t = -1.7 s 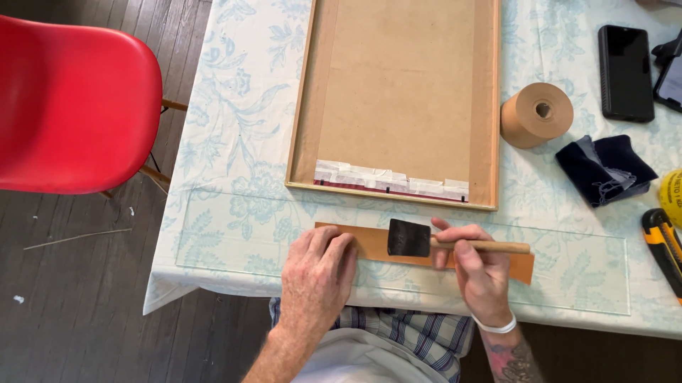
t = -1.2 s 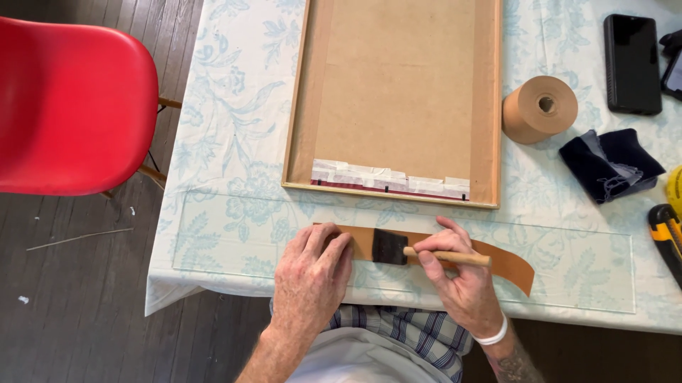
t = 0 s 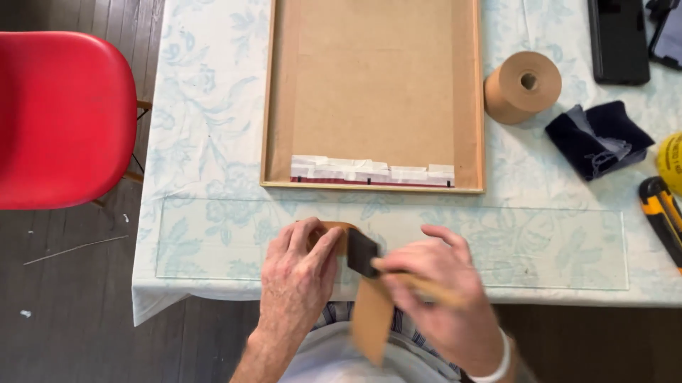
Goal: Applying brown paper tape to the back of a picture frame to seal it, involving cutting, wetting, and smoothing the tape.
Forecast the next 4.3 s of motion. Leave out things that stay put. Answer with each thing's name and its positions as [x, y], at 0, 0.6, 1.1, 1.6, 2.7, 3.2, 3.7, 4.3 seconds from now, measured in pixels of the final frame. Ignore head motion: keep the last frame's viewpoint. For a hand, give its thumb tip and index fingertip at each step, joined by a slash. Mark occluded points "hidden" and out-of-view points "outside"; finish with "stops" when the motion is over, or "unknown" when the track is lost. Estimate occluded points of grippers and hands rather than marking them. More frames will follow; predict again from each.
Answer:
black foam brush with wooden handle: [396, 274] [388, 252] [504, 251] [593, 253] [632, 249] [611, 258] [650, 247] [303, 246]
strip of brown paper tape: [371, 287] [389, 290] [407, 235] [416, 235] [414, 234] [411, 234] [404, 237] [309, 237]
left hand: [334, 238]/[338, 228] [371, 283]/[337, 227] [355, 272]/[340, 227] [348, 243]/[344, 225] [402, 255]/[415, 237] [403, 257]/[415, 236] [433, 270]/[417, 240] [469, 304]/[426, 248]
right hand: [389, 274]/[386, 262] [380, 258]/[380, 247] [490, 251]/[488, 248] [562, 252]/[560, 250] [593, 246]/[587, 249] [573, 257]/[566, 254] [600, 235]/[591, 234] [310, 258]/[336, 242]

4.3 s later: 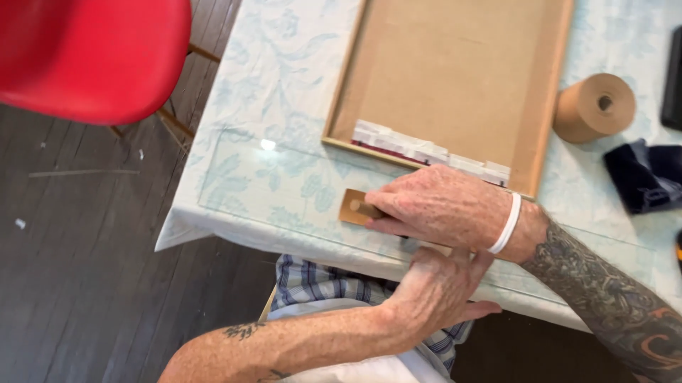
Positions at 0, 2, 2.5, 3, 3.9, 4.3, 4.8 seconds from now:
black foam brush with wooden handle: [370, 211] hidden outside outside outside hidden hidden
strip of brown paper tape: [352, 211] [450, 234] [469, 243] [467, 243] [499, 242] [483, 226] [461, 189]
left hand: [500, 308]/[470, 246] [473, 292]/[462, 242] [471, 264]/[467, 249] [463, 262]/[470, 246] [472, 251]/[462, 235] [417, 230]/[402, 190] [345, 233]/[333, 193]

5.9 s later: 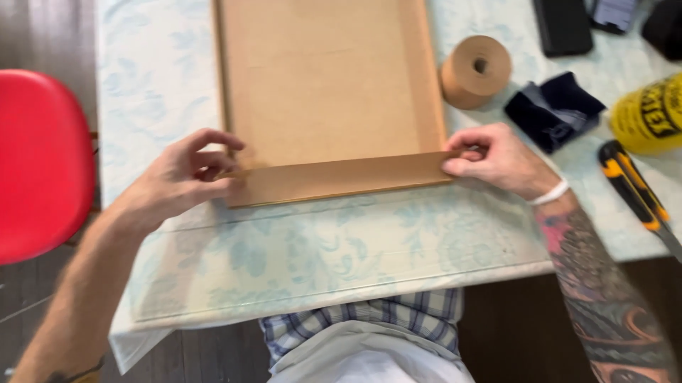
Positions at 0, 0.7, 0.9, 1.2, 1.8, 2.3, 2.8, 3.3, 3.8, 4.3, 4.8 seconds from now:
left hand: [234, 182]/[242, 154] [236, 182]/[244, 155] [235, 183]/[243, 155] [234, 184]/[243, 155] [236, 185]/[243, 154] [234, 190]/[244, 156] [231, 197]/[239, 162] [231, 196]/[240, 160] [232, 202]/[230, 168] [234, 206]/[217, 206] [234, 205]/[217, 214]
right hand: [443, 167]/[446, 163] [440, 173]/[445, 171] [439, 174]/[444, 172] [439, 176]/[444, 172] [454, 167]/[469, 147] [456, 182]/[466, 155] [470, 178]/[481, 149] [466, 180]/[478, 152] [463, 182]/[475, 157] [463, 176]/[474, 156] [465, 184]/[477, 159]

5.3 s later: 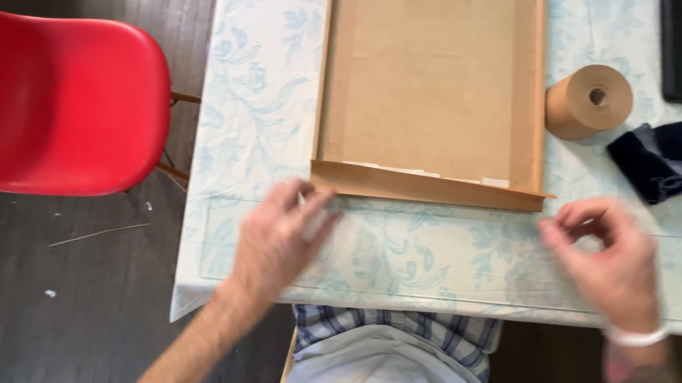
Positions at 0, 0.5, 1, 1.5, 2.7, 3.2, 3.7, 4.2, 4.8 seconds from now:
left hand: [336, 208]/[332, 191] [398, 235]/[391, 196] [369, 233]/[364, 192] [329, 213]/[323, 174] [320, 111]/[314, 82] [325, 109]/[317, 80] [314, 137]/[314, 109] [352, 233]/[313, 179] [327, 228]/[320, 187]
right hand: [534, 228]/[553, 225] [424, 241]/[415, 214] [493, 251]/[499, 219] [538, 241]/[549, 208] [537, 121]/[548, 109] [557, 121]/[558, 107] [610, 144]/[610, 130] [529, 257]/[559, 212] [374, 248]/[377, 196]

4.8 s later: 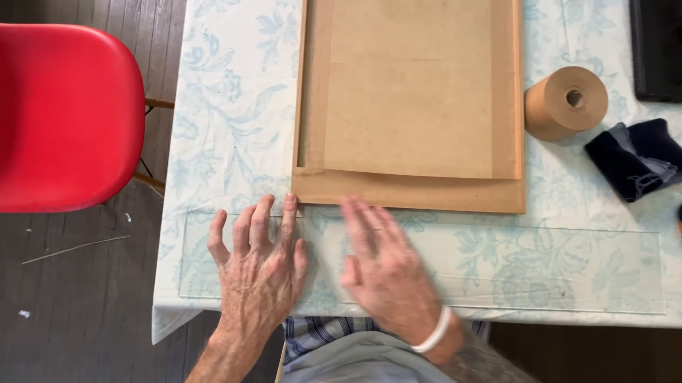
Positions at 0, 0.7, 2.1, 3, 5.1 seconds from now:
left hand: [300, 239]/[291, 197] [301, 235]/[282, 190] [268, 109]/[236, 69] [258, 168]/[241, 127] outside/[570, 351]
right hand: [349, 257]/[348, 205] [560, 232]/[603, 190] [517, 123]/[528, 111] [530, 122]/[542, 108] unknown

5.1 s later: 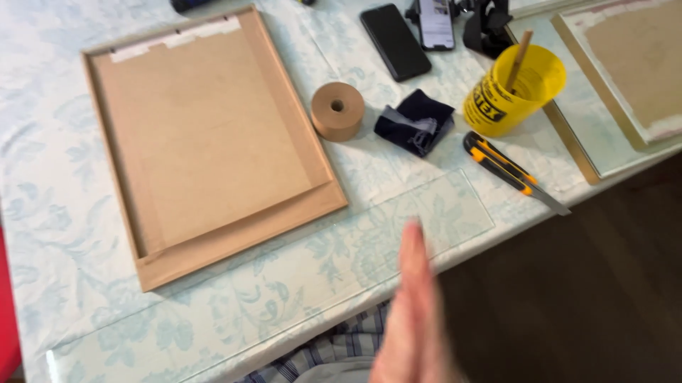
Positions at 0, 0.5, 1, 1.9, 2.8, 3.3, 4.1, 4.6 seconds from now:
yellow and black utility knife: [509, 170] [509, 170] [398, 217] [81, 349] [74, 345] [86, 351] [91, 372] [96, 378]
left hand: [417, 343]/[429, 297] [161, 311]/[141, 298] [159, 292]/[153, 293] [139, 286]/[115, 269] [129, 286]/[114, 269] [127, 284]/[108, 268] [143, 287]/[107, 269] [146, 290]/[113, 266]

